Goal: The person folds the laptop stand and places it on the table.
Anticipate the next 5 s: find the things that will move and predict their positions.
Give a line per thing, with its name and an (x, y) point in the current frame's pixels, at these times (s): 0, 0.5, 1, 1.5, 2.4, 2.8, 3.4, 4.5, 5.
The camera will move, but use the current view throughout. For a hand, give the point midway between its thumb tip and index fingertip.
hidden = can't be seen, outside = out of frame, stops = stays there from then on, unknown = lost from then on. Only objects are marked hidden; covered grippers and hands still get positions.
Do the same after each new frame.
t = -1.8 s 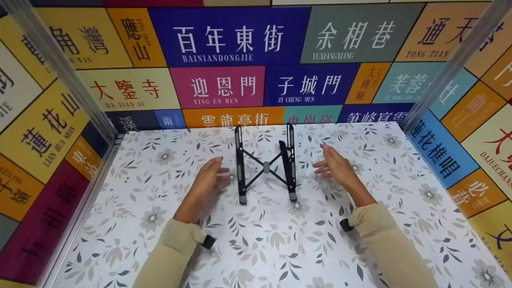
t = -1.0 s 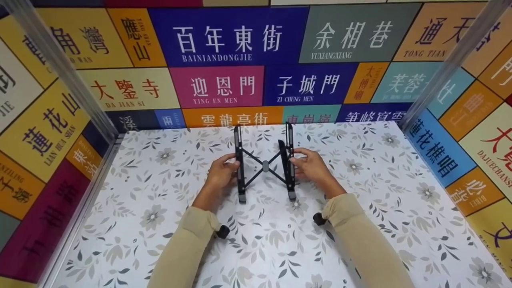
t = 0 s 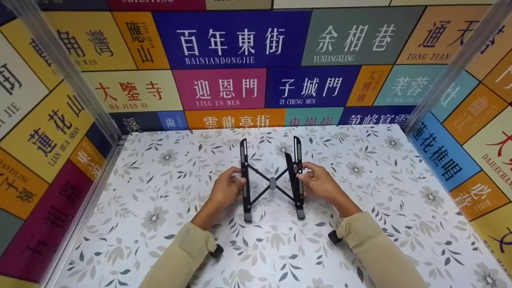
left hand: (251, 173) (251, 173) (255, 172) (264, 172) (273, 173) (275, 171) (273, 171) (284, 187) (276, 192)
right hand: (301, 169) (300, 169) (295, 169) (287, 170) (279, 170) (280, 169) (280, 170) (275, 138) (280, 140)

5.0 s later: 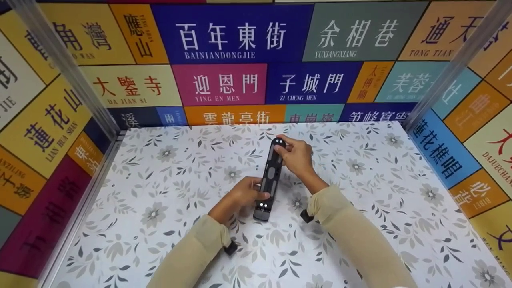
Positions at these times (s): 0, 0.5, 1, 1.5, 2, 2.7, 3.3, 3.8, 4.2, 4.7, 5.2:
left hand: (276, 189) (270, 187) (261, 201) (254, 211) (255, 210) (252, 207) (243, 184) unknown
right hand: (280, 136) (286, 138) (293, 141) (286, 166) (290, 169) (294, 171) (299, 178) (301, 186) (300, 188) (299, 181) (299, 183)

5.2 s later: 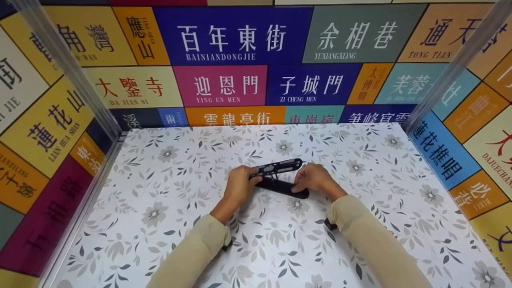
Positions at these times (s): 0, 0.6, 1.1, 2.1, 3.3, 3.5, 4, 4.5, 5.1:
right hand: (299, 184) (299, 190) (296, 199) (284, 206) (282, 199) (287, 181) (289, 166) (287, 171) (284, 166)

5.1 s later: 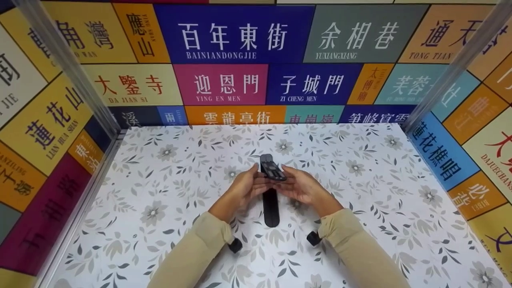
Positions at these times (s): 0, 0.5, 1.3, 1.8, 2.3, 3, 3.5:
left hand: (269, 166) (273, 175) (270, 185) (270, 189) (278, 207) (280, 198) (283, 192)
right hand: (284, 166) (279, 173) (277, 182) (279, 185) (279, 205) (280, 197) (282, 190)

